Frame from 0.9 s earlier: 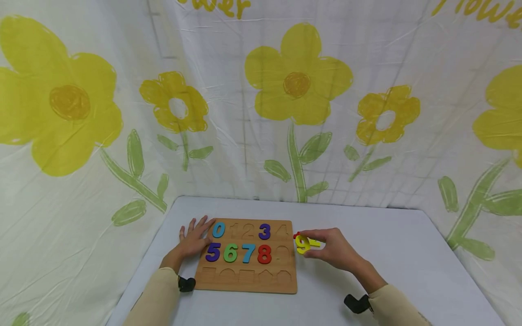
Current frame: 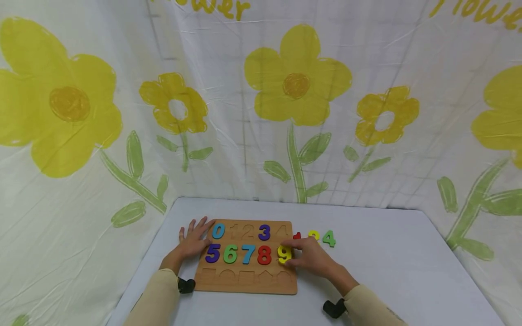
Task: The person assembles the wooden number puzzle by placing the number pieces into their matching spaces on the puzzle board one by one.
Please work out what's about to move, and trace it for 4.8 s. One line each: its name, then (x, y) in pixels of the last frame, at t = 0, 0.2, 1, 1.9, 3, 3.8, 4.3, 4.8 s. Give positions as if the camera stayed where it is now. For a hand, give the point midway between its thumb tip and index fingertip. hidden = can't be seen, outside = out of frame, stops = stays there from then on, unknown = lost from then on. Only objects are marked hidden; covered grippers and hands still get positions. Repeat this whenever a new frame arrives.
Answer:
green number 4 piece: (329, 239) (329, 239) (329, 239) (329, 239) (329, 239) (329, 238) (329, 236) (320, 229)
right hand: (279, 255) (277, 256) (286, 250) (328, 235) (332, 238) (326, 238) (327, 236) (318, 229)

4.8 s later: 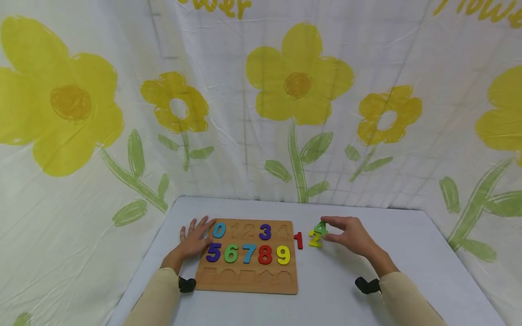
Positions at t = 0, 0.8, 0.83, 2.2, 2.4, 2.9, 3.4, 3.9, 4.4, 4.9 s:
green number 4 piece: (321, 229) (297, 227) (296, 227) (283, 232) stops
right hand: (319, 229) (294, 227) (293, 227) (278, 233) (279, 233) (289, 229) (305, 232) (317, 236) (316, 237) (312, 238)

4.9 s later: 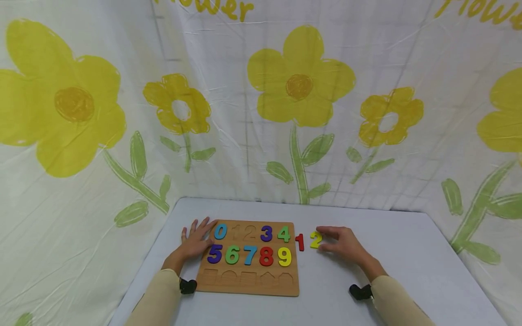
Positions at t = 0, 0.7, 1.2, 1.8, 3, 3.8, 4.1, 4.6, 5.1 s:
yellow number 2 piece: (316, 240) (315, 240) (307, 232) (277, 220) (249, 232) stops
right hand: (314, 240) (313, 239) (304, 232) (274, 220) (244, 230) (245, 232) (251, 227) (277, 226) (300, 234)

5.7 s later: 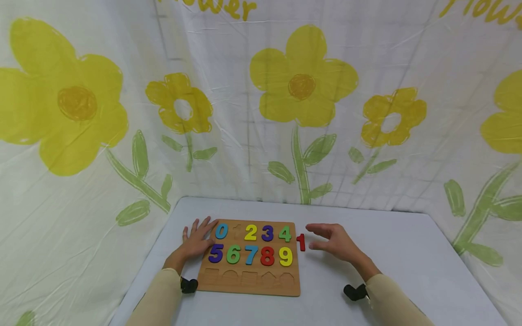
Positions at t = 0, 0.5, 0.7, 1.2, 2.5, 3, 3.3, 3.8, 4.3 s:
red number 1 piece: (302, 242) (302, 242) (302, 242) (301, 242) (294, 230) (272, 218) (257, 218) (240, 224) (237, 229)
right hand: (305, 237) (301, 240) (300, 240) (297, 242) (290, 229) (268, 218) (253, 218) (235, 223) (231, 227)

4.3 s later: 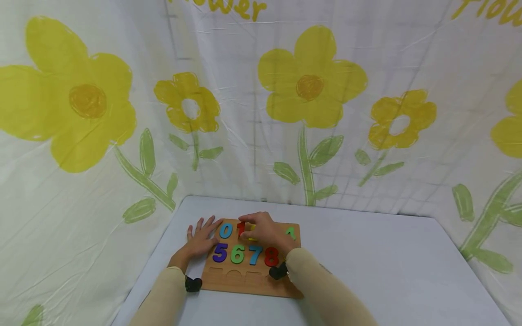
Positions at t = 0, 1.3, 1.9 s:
right hand: (236, 227) (238, 229) (292, 222)

